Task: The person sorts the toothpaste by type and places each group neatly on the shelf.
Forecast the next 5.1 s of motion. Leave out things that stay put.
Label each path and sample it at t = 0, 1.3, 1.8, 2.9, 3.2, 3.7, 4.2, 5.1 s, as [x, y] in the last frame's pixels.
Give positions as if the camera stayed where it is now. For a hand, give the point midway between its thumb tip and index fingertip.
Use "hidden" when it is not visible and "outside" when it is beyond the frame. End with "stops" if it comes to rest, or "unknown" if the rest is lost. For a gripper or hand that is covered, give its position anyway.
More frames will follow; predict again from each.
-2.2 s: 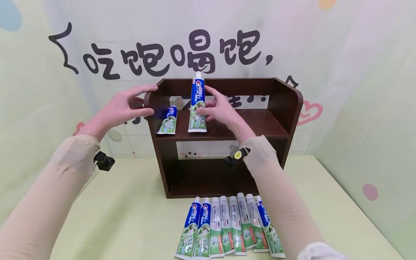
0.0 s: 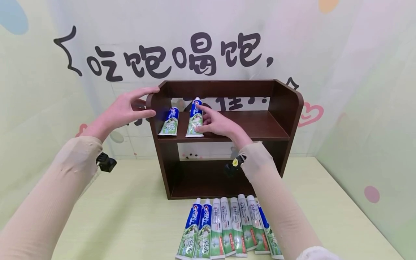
right hand: [189, 117] [190, 121] [190, 121] [198, 116] [207, 124] [227, 133] [237, 152] [250, 173]

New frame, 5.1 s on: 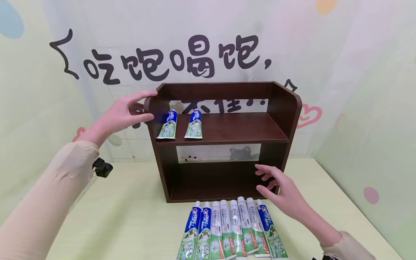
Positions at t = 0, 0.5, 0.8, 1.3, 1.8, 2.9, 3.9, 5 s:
right hand: [249, 176] [255, 185] [258, 192] [262, 202] [260, 212] stops

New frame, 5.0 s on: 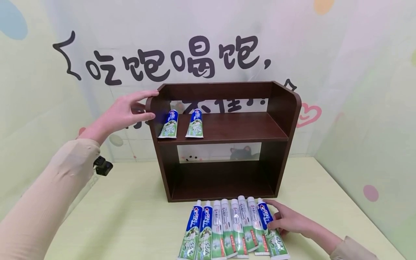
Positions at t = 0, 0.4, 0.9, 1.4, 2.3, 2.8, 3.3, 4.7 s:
blue and green toothpaste tube: [270, 230] [271, 223] [269, 214] [267, 206] [261, 187] [254, 167] [241, 136] [223, 115]
right hand: [258, 212] [257, 205] [256, 196] [255, 187] [250, 168] [243, 149] [233, 121] [214, 107]

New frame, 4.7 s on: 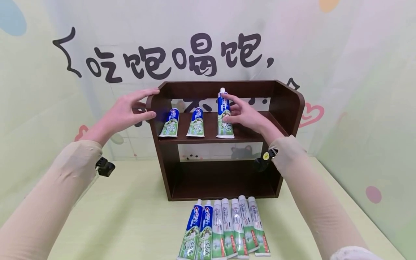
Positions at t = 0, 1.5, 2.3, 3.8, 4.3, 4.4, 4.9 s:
right hand: [215, 106] [214, 115] [215, 116] [226, 121] [233, 134] [234, 138] [238, 152]

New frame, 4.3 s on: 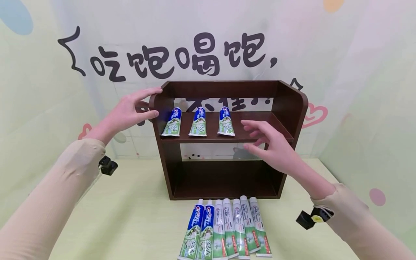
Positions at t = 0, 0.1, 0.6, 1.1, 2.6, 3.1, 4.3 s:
right hand: [236, 134] [237, 138] [240, 152] [238, 165] [203, 189] [199, 201] [195, 216]

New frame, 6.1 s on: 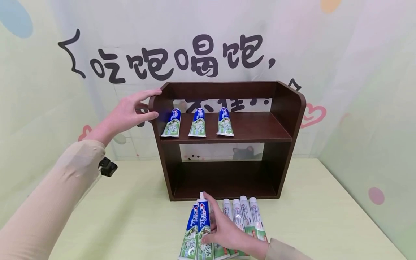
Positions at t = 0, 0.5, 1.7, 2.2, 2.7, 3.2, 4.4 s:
blue and green toothpaste tube: [205, 227] [206, 220] [220, 192] [231, 162] [239, 136] [247, 106] [252, 108]
right hand: [195, 213] [198, 210] [210, 184] [223, 155] [233, 130] [241, 102] [246, 103]

